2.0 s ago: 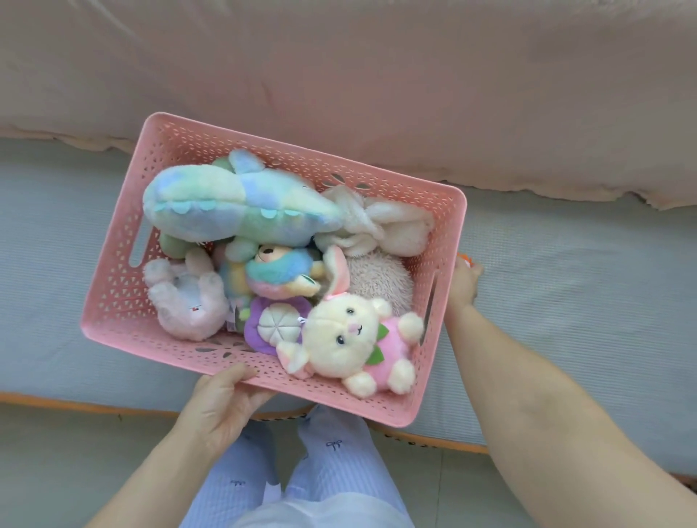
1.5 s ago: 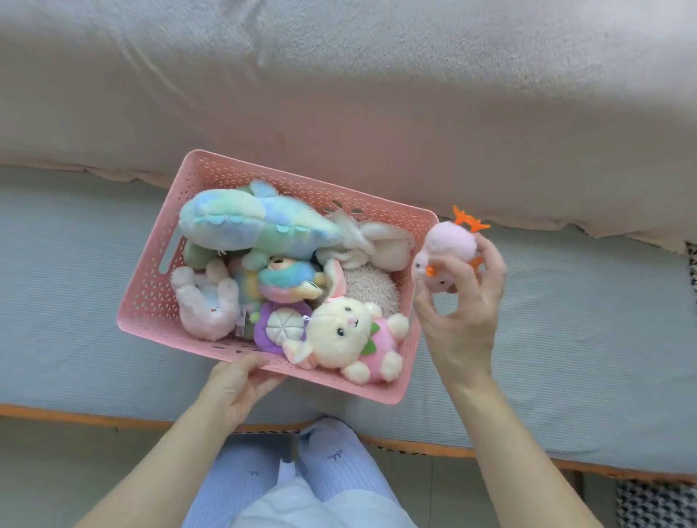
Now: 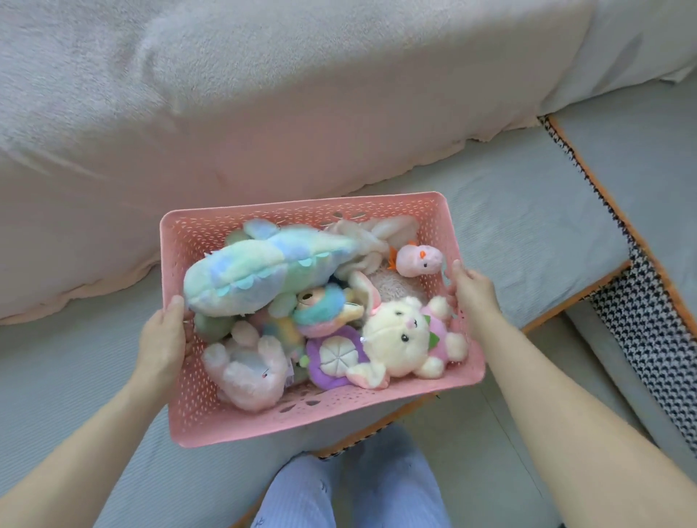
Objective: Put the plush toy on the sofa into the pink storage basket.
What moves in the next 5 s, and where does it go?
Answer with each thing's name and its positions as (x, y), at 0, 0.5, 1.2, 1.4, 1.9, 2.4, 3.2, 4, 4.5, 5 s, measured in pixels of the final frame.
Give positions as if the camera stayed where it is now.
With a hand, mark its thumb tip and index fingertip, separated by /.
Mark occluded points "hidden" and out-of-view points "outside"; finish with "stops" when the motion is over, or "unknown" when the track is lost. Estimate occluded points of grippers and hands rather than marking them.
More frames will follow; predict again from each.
pink storage basket: (321, 319) (407, 323) outside outside outside outside outside outside outside outside
left hand: (182, 295)/(203, 313) (332, 252)/(335, 288) outside outside outside outside outside unknown
right hand: (453, 261)/(443, 280) (653, 330)/(626, 347) outside outside outside outside outside unknown

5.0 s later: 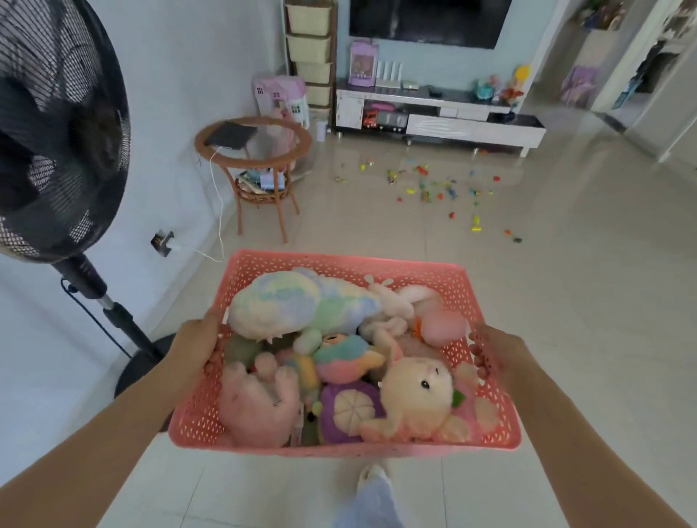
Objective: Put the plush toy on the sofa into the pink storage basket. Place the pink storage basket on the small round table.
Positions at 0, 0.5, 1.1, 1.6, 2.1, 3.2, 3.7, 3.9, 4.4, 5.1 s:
pink storage basket: (346, 354) (353, 241) (341, 167) (305, 145) (262, 140) (236, 137) (236, 137) (236, 137) hidden hidden
left hand: (220, 303)/(230, 337) (277, 182)/(286, 208) (289, 112)/(297, 131) (266, 105)/(277, 117) (227, 102)/(238, 108) (232, 64)/(227, 65) (287, 48)/(286, 49) (305, 40)/(306, 42) (306, 34)/(307, 34) (303, 25)/(303, 27)
right hand: (467, 325)/(468, 340) (432, 181)/(433, 188) (395, 110)/(396, 114) (339, 76)/(342, 82) (284, 73)/(284, 77) (281, 69)/(277, 71) (334, 56)/(331, 57) (344, 48)/(342, 47) (336, 42)/(334, 40) (321, 24)/(319, 24)

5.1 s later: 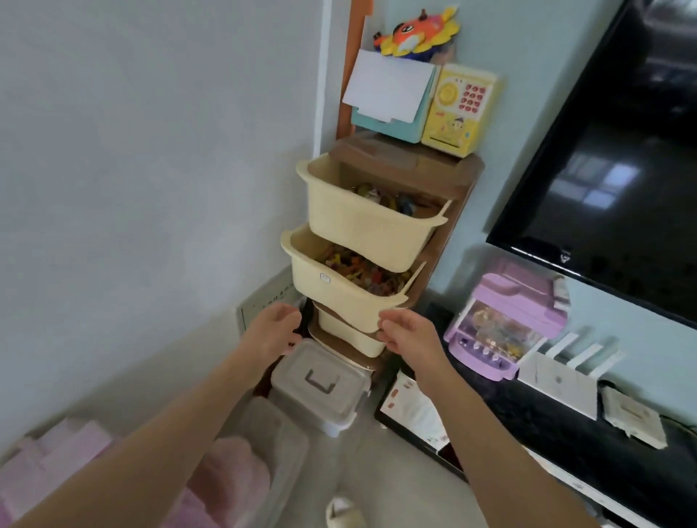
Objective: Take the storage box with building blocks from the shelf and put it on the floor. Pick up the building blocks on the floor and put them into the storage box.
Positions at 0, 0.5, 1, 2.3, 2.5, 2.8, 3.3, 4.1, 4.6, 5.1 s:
cream storage box of blocks: (348, 281) (344, 278) (337, 285) (286, 409) (312, 446) outside outside hidden hidden hidden
left hand: (296, 313)/(300, 309) (355, 267)/(345, 273) (349, 276)/(340, 283) (205, 462)/(199, 452) (230, 511)/(225, 494) outside outside outside outside outside
right hand: (383, 322)/(375, 312) (401, 247)/(401, 250) (399, 229)/(407, 237) (304, 517)/(315, 477) outside outside outside unknown

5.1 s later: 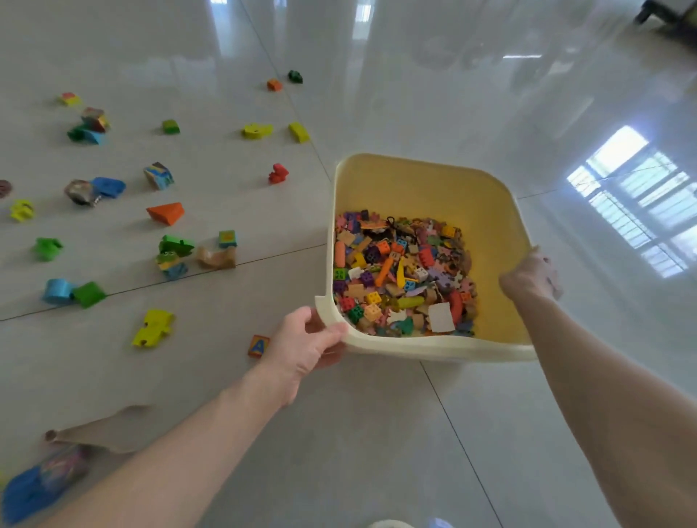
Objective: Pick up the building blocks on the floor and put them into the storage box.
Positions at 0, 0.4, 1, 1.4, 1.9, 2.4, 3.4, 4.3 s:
cream storage box of blocks: (428, 265) (297, 376) stops
wooden block with red marking: outside outside outside outside outside outside outside (164, 334)
small yellow and blue block: hidden hidden hidden hidden hidden outside hidden (371, 252)
toy rabbit figure: outside outside outside outside outside outside outside (218, 234)
short yellow block: hidden outside hidden hidden hidden hidden outside (352, 225)
left hand: (344, 327)/(340, 318) (174, 402)/(178, 404) outside outside outside outside outside (246, 232)/(234, 241)
right hand: (516, 283)/(537, 259) (289, 316)/(264, 285) outside outside outside/(123, 476) outside outside (332, 203)/(330, 220)

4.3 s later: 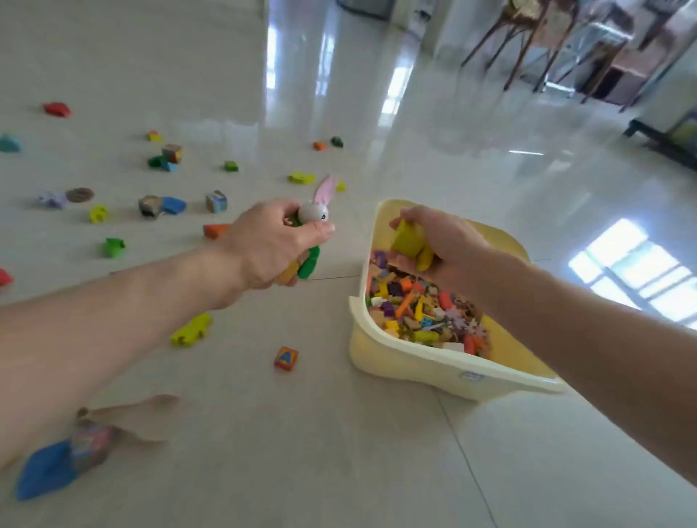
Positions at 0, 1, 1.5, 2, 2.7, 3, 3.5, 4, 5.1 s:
short yellow block: (408, 238) (422, 300) stops
red letter A block: (285, 358) (258, 370) (241, 377) (208, 384) (264, 347) (290, 330) (339, 298) hidden hidden
wooden picture cube: (93, 444) (93, 444) hidden hidden outside outside (232, 294) (431, 316) (431, 316)
small wooden spoon and fork: (136, 417) (136, 417) (164, 408) (130, 418) outside outside (220, 256) (424, 318) (424, 318)
flat blue wooden piece: (46, 470) (46, 470) (46, 470) (46, 470) (17, 498) (38, 499) (330, 281) (437, 319) (437, 319)
left hand: (342, 218)/(327, 227) (117, 338)/(113, 331) (139, 416)/(158, 365) (121, 447)/(102, 430) outside outside (221, 252)/(237, 272) (367, 229)/(370, 253) outside
right hand: (397, 216)/(395, 229) (271, 368)/(266, 344) (231, 366)/(231, 362) (201, 374)/(194, 372) outside outside (316, 266)/(307, 268) (491, 259)/(481, 273) outside

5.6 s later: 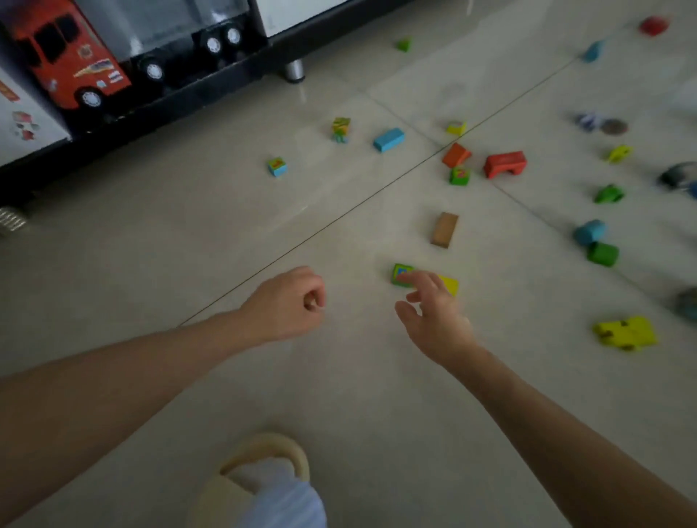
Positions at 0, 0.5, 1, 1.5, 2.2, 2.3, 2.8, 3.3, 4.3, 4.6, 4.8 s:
brown wooden cube: (313, 302) (324, 263) (335, 226) (408, 225) outside outside hidden hidden hidden hidden hidden
green letter P block: (402, 274) (409, 256) (346, 209) (428, 207) hidden hidden hidden hidden hidden hidden hidden
long yellow block: (444, 284) (438, 283) (459, 207) (559, 239) outside outside outside hidden hidden hidden hidden
brown rectangular block: (444, 230) (444, 230) (486, 226) (550, 221) hidden hidden hidden hidden hidden hidden hidden
light blue cylinder block: (589, 232) (589, 232) (589, 232) (589, 232) (589, 232) (589, 232) (589, 232) (589, 232) (512, 146) (485, 148) hidden
green cylinder block: (602, 254) (602, 254) (602, 254) (602, 254) (602, 254) (602, 254) (602, 254) (602, 254) (650, 189) hidden hidden
small green animal-shaped block: (609, 194) (609, 194) (609, 194) (609, 194) (609, 194) (609, 194) (609, 194) (609, 194) (609, 194) (613, 193) (587, 181)
left hand: (317, 307)/(320, 306) (427, 266)/(409, 258) (349, 191)/(348, 206) (435, 186)/(432, 205) unknown
right hand: (397, 304)/(395, 279) (426, 280)/(448, 242) (444, 207)/(464, 200) (548, 210)/(544, 220) unknown

